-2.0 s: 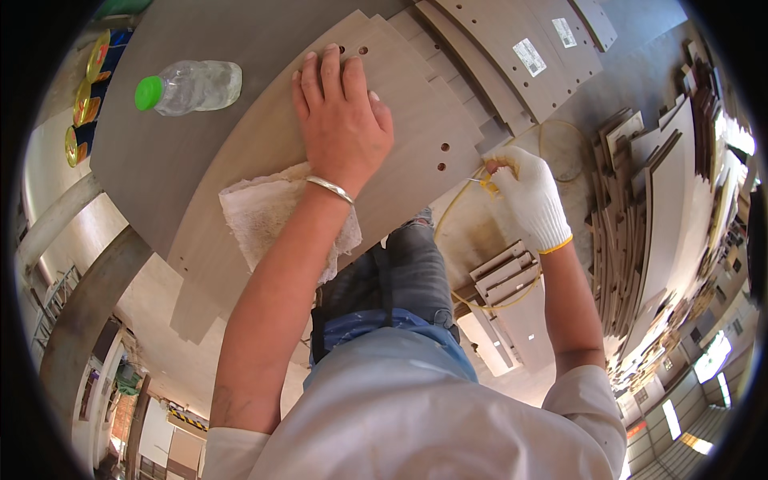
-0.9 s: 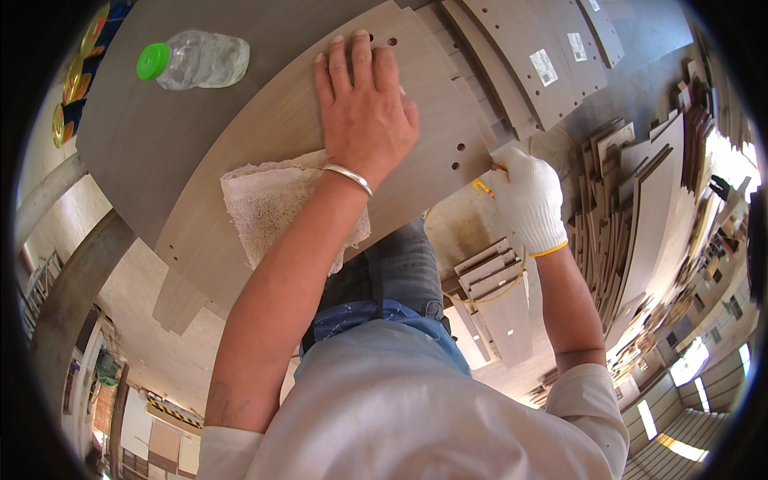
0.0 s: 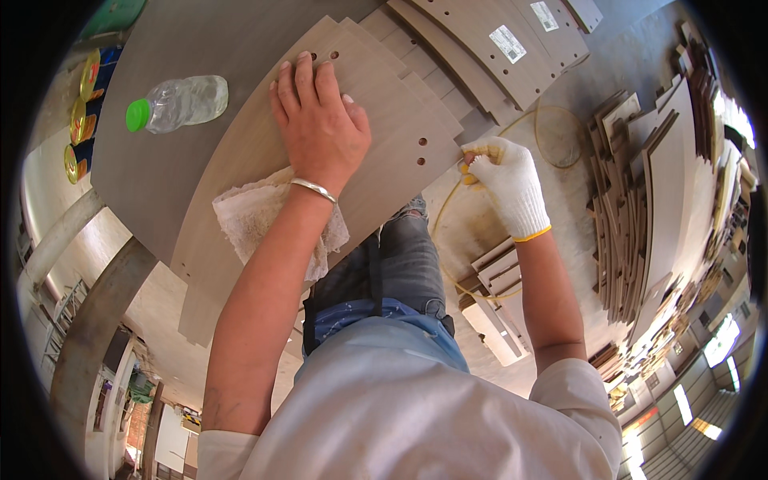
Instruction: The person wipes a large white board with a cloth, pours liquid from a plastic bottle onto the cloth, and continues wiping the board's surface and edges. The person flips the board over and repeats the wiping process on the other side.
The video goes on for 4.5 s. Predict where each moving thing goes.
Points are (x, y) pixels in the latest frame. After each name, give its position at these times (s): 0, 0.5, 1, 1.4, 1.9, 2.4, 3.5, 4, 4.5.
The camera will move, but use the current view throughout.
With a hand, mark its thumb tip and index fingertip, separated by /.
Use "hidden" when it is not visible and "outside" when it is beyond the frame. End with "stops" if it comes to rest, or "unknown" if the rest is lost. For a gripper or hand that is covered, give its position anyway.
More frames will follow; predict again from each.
beige wiping cloth: (264, 221) (264, 221) (264, 221) (264, 221) (264, 221) (264, 221) (264, 221) (275, 213) (341, 182)
left hand: (342, 97)/(330, 61) (345, 98)/(329, 63) (344, 99)/(330, 62) (342, 100)/(328, 65) (341, 94)/(323, 61) (349, 94)/(327, 60) (331, 99)/(314, 67) (276, 211)/(234, 231) (329, 159)/(316, 139)
right hand: (474, 160)/(466, 151) (471, 159)/(465, 152) (461, 181)/(462, 152) (460, 158)/(455, 150) (459, 148)/(450, 140) (454, 143)/(446, 135) (432, 141)/(427, 144) (468, 79)/(448, 61) (402, 184)/(354, 120)

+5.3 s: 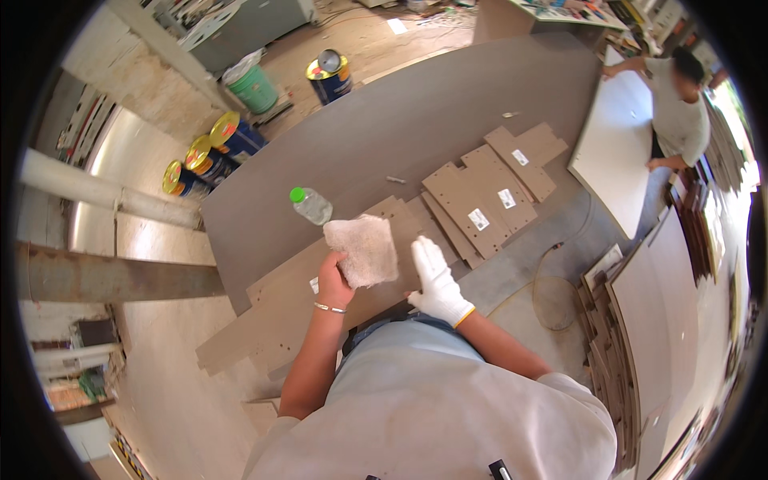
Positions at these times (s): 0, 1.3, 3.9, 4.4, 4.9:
beige wiping cloth: (364, 250) (443, 235) (441, 283) (464, 296) (520, 294)
left hand: (342, 253)/(351, 241) (439, 282)/(447, 264) unknown
right hand: (411, 292)/(418, 243) (437, 247)/(430, 236) (448, 283)/(444, 272) (468, 305)/(464, 294) (521, 303)/(516, 292)

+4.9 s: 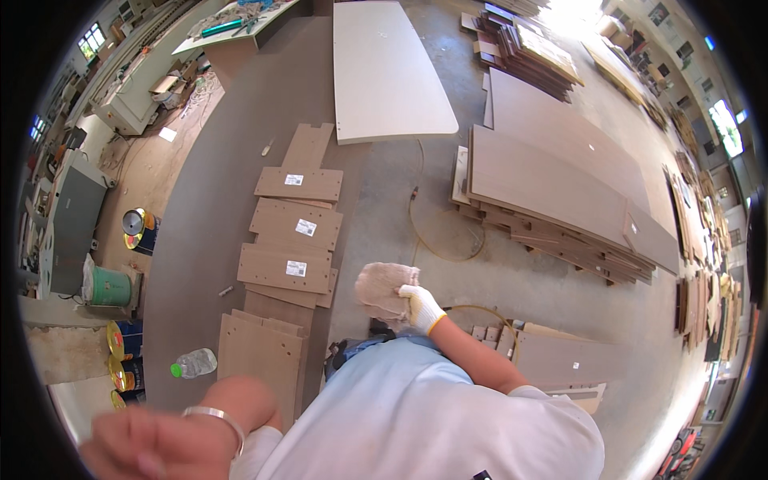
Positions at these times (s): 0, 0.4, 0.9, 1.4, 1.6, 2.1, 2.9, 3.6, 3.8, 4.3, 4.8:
beige wiping cloth: (385, 290) (436, 276) (463, 225) (443, 187) (449, 187) (453, 177) (455, 145) (434, 153) (430, 164) (440, 159) (437, 151)
large white board: (386, 74) (386, 74) (386, 74) (386, 74) (386, 74) (388, 78) (368, 87) (363, 95) (363, 97) (369, 100) (368, 103)
small brown panel with label: (299, 184) (299, 184) (306, 186) (296, 187) (284, 188) (277, 184) stops
notched brown panel: (308, 146) (308, 146) (317, 146) (307, 146) (294, 147) (282, 148) stops
right hand: (398, 292)/(390, 284) (446, 276)/(437, 266) (473, 222)/(470, 219) (455, 185)/(451, 184) (458, 186)/(453, 185) (465, 173)/(460, 174) (464, 138)/(458, 140) (426, 150)/(423, 161) (423, 158)/(422, 164) (432, 152)/(427, 155) (428, 143)/(430, 147)

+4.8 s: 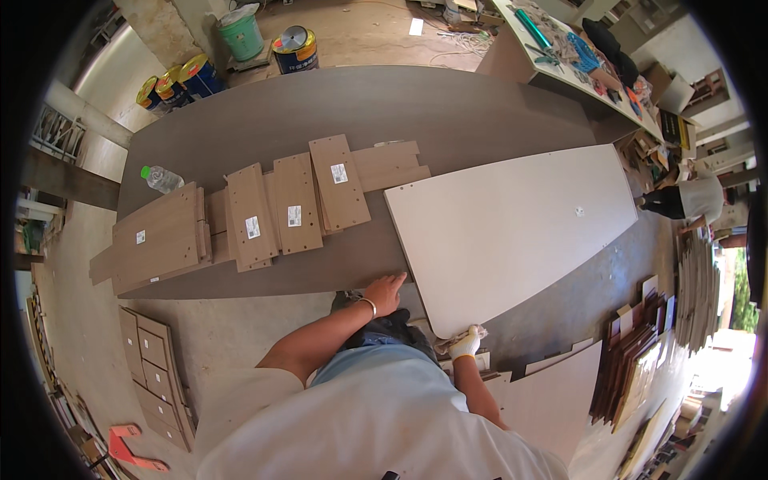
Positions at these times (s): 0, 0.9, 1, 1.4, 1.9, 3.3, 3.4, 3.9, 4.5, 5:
beige wiping cloth: (466, 337) (447, 358) (421, 346) (407, 357) (444, 361) (502, 231) (509, 225) (537, 217) (552, 212) (602, 257)
clear plastic bottle with green cap: (163, 180) (163, 180) (163, 180) (171, 168) (183, 144) (535, 211) (554, 218) (584, 225) (562, 223) (537, 211)
large white board: (510, 234) (527, 224) stops
left hand: (397, 295)/(403, 273) (184, 192)/(171, 192) (173, 191)/(158, 188) (175, 174)/(168, 166) (183, 149)/(174, 142) (477, 211)/(488, 199) (487, 219)/(498, 204) (516, 238)/(522, 214) (512, 236)/(516, 215) (495, 224)/(481, 206)
right hand: (473, 324)/(469, 328) (461, 351)/(454, 351) (442, 350)/(439, 353) (415, 362)/(417, 362) (450, 366)/(450, 365) (527, 219)/(507, 210) (534, 211)/(512, 204) (552, 213)/(533, 208) (574, 214)/(553, 209) (611, 264)/(606, 257)

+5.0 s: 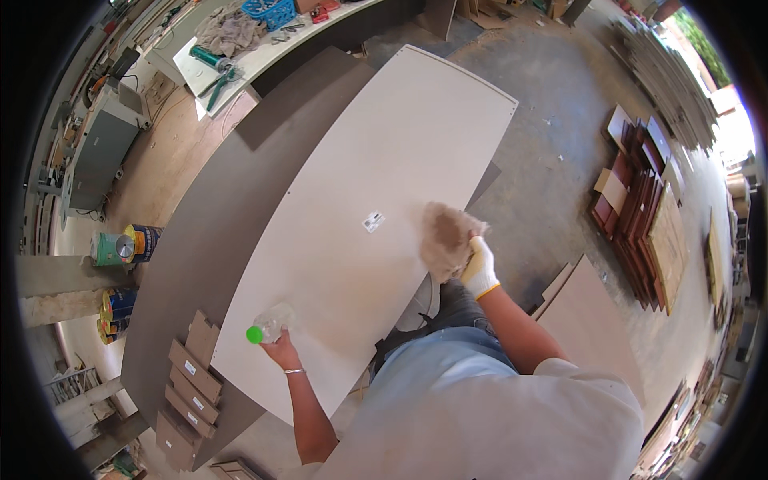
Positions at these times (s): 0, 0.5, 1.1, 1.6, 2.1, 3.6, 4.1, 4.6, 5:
beige wiping cloth: (448, 239) (472, 185) (514, 109) (422, 55) (353, 104) (411, 51) (335, 119) (251, 257) (243, 280)
left hand: (284, 325)/(261, 323) (351, 215)/(332, 203) (375, 196)/(353, 182) (384, 192)/(361, 178) (390, 193)/(364, 184) (399, 188)/(374, 180) (404, 177)/(384, 167) (338, 329)/(311, 344) (311, 303)/(283, 313)
right hand: (469, 237)/(460, 227) (463, 212)/(457, 191) (510, 127)/(514, 110) (410, 58)/(410, 50) (363, 107)/(360, 107) (401, 64)/(396, 55) (340, 137)/(331, 133) (266, 275)/(252, 276) (266, 288)/(251, 294)

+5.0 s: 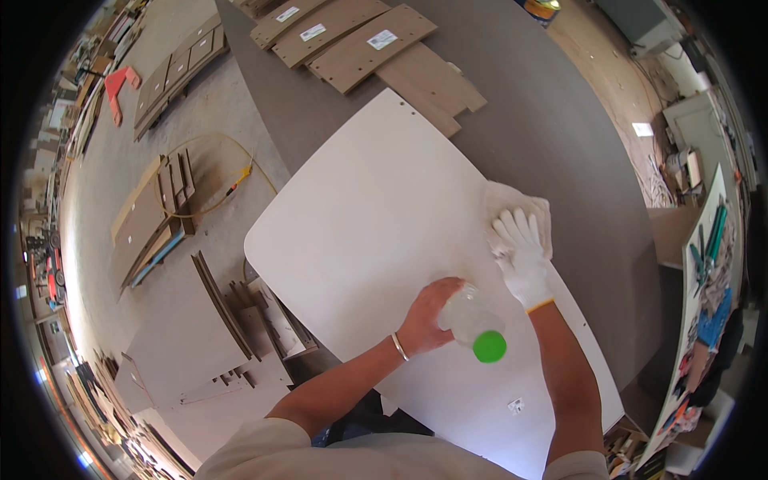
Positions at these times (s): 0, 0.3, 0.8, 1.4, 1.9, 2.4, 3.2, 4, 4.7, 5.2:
beige wiping cloth: (517, 218) (437, 119) (379, 103) (326, 190) (381, 107) (457, 42) (270, 233) (435, 393) (385, 366) (533, 470)
left hand: (463, 328)/(462, 285) (468, 336)/(475, 287) (472, 332)/(484, 290) (479, 332)/(489, 289) (479, 331)/(486, 288) (480, 330)/(487, 287) (462, 317)/(475, 291) (389, 436)/(395, 423) (340, 413)/(345, 403) (390, 418)/(401, 412)
right hand: (494, 249)/(493, 220) (421, 156)/(411, 129) (373, 138)/(360, 114) (340, 235)/(320, 229) (387, 145)/(358, 119) (477, 23)/(482, 16) (281, 267)/(261, 264) (429, 418)/(418, 402) (363, 387)/(360, 377) (521, 474)/(528, 469)

